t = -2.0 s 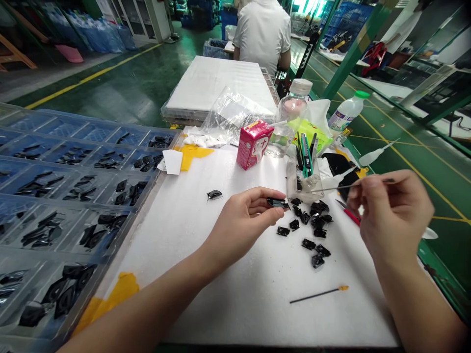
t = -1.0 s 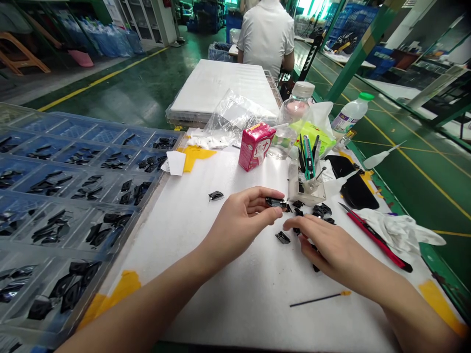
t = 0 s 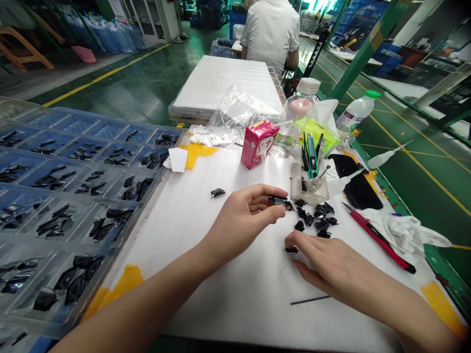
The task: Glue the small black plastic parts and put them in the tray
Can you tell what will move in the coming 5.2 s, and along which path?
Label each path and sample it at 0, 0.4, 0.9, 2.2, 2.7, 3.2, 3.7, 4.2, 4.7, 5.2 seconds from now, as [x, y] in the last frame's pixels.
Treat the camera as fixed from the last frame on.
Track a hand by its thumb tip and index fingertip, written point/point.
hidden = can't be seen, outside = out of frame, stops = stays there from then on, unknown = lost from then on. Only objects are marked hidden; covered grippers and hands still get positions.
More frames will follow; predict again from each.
small glossy black plastic part: [279, 201] [279, 202] [241, 205] stops
small glossy black plastic part: [291, 249] [290, 250] [297, 218] [309, 237] [311, 243] [312, 243] [315, 242] [311, 236] [314, 239] [310, 243]
left hand: [289, 209]/[290, 198] [289, 209]/[290, 198] [300, 228]/[306, 214] [302, 248]/[314, 236] [308, 248]/[321, 238] [309, 252]/[319, 242] [311, 253]/[322, 248] [317, 249]/[317, 246] [317, 250]/[315, 246] [322, 236]/[316, 252]
right hand: [300, 258]/[289, 254] [296, 249]/[292, 250] [340, 251]/[322, 250] unknown

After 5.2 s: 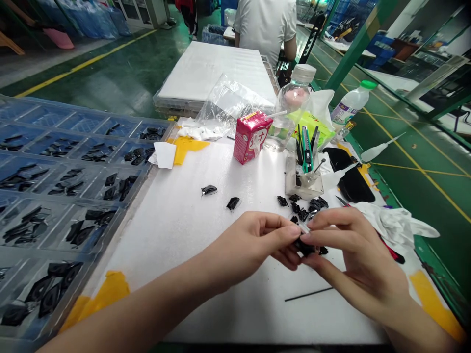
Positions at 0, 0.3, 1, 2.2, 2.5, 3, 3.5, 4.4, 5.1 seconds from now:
small glossy black plastic part: [305, 246] [306, 256] [306, 254] [295, 228] [298, 233] [295, 237] [296, 227] [304, 235] [306, 238]
left hand: [317, 235]/[311, 252] [325, 262]/[313, 270] [307, 244]/[314, 263] [307, 245]/[307, 234] [307, 247]/[306, 254] [294, 248]/[293, 257] [300, 234]/[301, 228] [291, 235]/[300, 233] [292, 241]/[297, 238]
right hand: [311, 255]/[303, 243] [317, 257]/[303, 256] [314, 255]/[301, 254] [318, 243]/[310, 241] [315, 242]/[305, 234] [309, 241]/[298, 227] [324, 254]/[316, 256] [308, 245]/[303, 234] [312, 248]/[305, 240]

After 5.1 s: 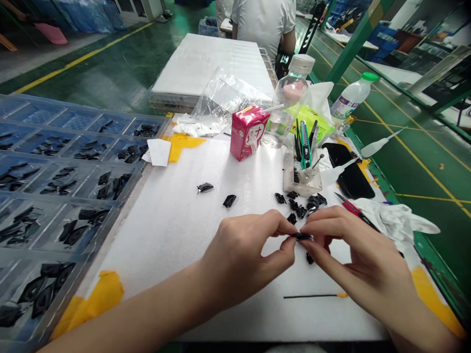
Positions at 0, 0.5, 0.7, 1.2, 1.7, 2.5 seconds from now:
small glossy black plastic part: [302, 236] [305, 236] [304, 238] [309, 242] [248, 180] [228, 182]
left hand: [288, 240]/[293, 237] [291, 241]/[297, 237] [297, 243]/[300, 238] [302, 249]/[300, 253] [252, 188]/[250, 189] [275, 245]/[288, 236]
right hand: [308, 246]/[301, 239] [311, 247]/[304, 238] [311, 250]/[304, 240] [311, 251]/[307, 244] [330, 227]/[330, 200] [348, 208]/[355, 183]

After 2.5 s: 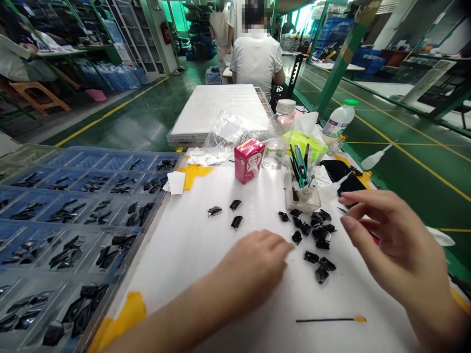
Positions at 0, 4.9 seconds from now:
left hand: [282, 262]/[295, 253] [174, 263]/[156, 286]
right hand: [342, 223]/[341, 200] [289, 260]/[269, 251]

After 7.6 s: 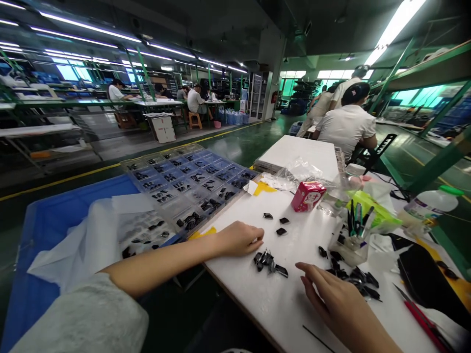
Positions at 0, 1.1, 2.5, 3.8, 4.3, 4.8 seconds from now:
left hand: [262, 244]/[260, 242] [221, 188]/[220, 184] [218, 191]/[217, 187] [238, 203]/[239, 204] [243, 235]/[248, 233] [274, 256]/[280, 253]

